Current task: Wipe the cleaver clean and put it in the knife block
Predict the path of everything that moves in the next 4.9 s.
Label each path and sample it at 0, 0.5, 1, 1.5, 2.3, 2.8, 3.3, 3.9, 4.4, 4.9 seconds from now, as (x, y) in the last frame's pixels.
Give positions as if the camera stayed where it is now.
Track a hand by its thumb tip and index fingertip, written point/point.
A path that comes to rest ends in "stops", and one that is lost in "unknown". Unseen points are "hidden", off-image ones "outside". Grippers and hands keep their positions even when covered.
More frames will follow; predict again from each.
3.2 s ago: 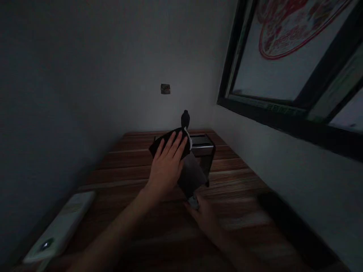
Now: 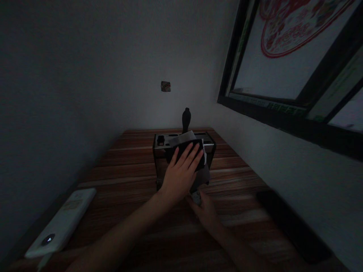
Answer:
steel cleaver: (192, 166) (192, 158) (192, 158) (193, 167) (190, 165) (189, 165) (191, 165) (189, 157) hidden hidden
black cleaning cloth: (185, 154) (201, 178) (200, 176) (182, 151) (173, 144) (175, 146) (178, 147) (198, 173) (202, 186) (201, 185)
left hand: (195, 169)/(203, 152) (210, 191)/(218, 176) (210, 192)/(218, 172) (197, 166)/(200, 147) (182, 159)/(190, 139) (171, 158)/(190, 140) (184, 158)/(192, 146) (208, 191)/(211, 179) (214, 200)/(223, 191) (213, 203)/(226, 192)
right hand: (188, 196)/(187, 191) (181, 186)/(177, 176) (194, 195)/(189, 191) (187, 197)/(188, 190) (187, 198)/(188, 196) (188, 197)/(189, 192) (187, 197)/(189, 192) (189, 200)/(188, 193) unknown

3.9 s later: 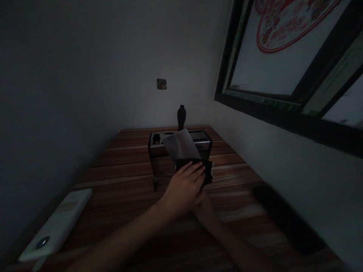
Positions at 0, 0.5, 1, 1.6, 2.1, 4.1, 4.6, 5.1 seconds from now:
steel cleaver: (186, 155) hidden hidden (187, 165) (187, 164) hidden (192, 157) (189, 154)
black cleaning cloth: (194, 171) (198, 183) (197, 182) (173, 148) (171, 147) (202, 181) (204, 184) (197, 172)
left hand: (204, 188)/(207, 176) (210, 196)/(219, 187) (210, 199)/(222, 188) (179, 160)/(193, 150) (179, 159)/(190, 150) (211, 200)/(220, 181) (210, 202)/(222, 186) (205, 189)/(215, 171)

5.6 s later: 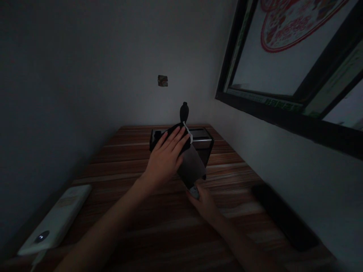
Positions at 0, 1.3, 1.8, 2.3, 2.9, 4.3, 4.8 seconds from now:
black cleaning cloth: (172, 140) (198, 171) (203, 181) (198, 171) (174, 142) (197, 174) (201, 180)
left hand: (182, 153)/(190, 135) (208, 189)/(216, 171) (212, 198)/(221, 181) (207, 189)/(217, 171) (184, 155)/(192, 137) (206, 190)/(216, 173) (210, 196)/(219, 180)

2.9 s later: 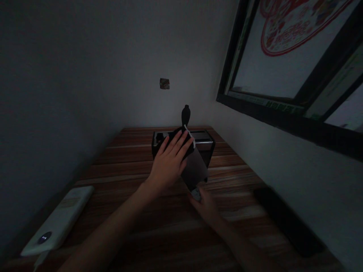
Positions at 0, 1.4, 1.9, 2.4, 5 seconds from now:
steel cleaver: (190, 163) (189, 156) (189, 156) (189, 156) hidden
black cleaning cloth: (176, 144) (199, 175) (202, 182) (199, 175) (199, 173)
left hand: (185, 157)/(194, 139) (208, 192)/(218, 175) (211, 199)/(220, 182) (208, 191)/(217, 175) (208, 191)/(217, 173)
right hand: (189, 194)/(188, 191) (192, 192)/(191, 183) unknown

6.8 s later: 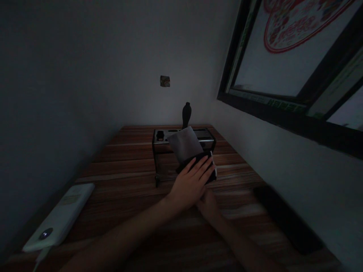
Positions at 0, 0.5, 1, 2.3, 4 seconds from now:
steel cleaver: (189, 152) (190, 154) (191, 156) (190, 162) hidden
black cleaning cloth: (197, 168) (204, 181) (202, 178) hidden (201, 173)
left hand: (207, 184)/(215, 167) (213, 196)/(222, 181) (212, 194)/(221, 178) unknown

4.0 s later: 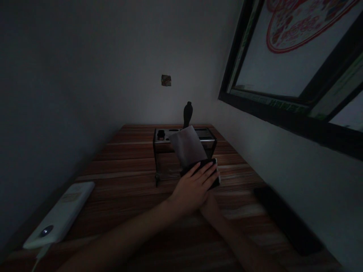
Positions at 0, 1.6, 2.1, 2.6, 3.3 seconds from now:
steel cleaver: hidden (187, 147) (192, 155) (191, 154) (191, 161)
black cleaning cloth: (201, 173) (195, 163) (202, 177) (200, 174) (176, 141)
left hand: (211, 190)/(220, 173) (205, 179)/(212, 161) (212, 194)/(220, 177) (210, 190)/(218, 172) (187, 153)/(193, 136)

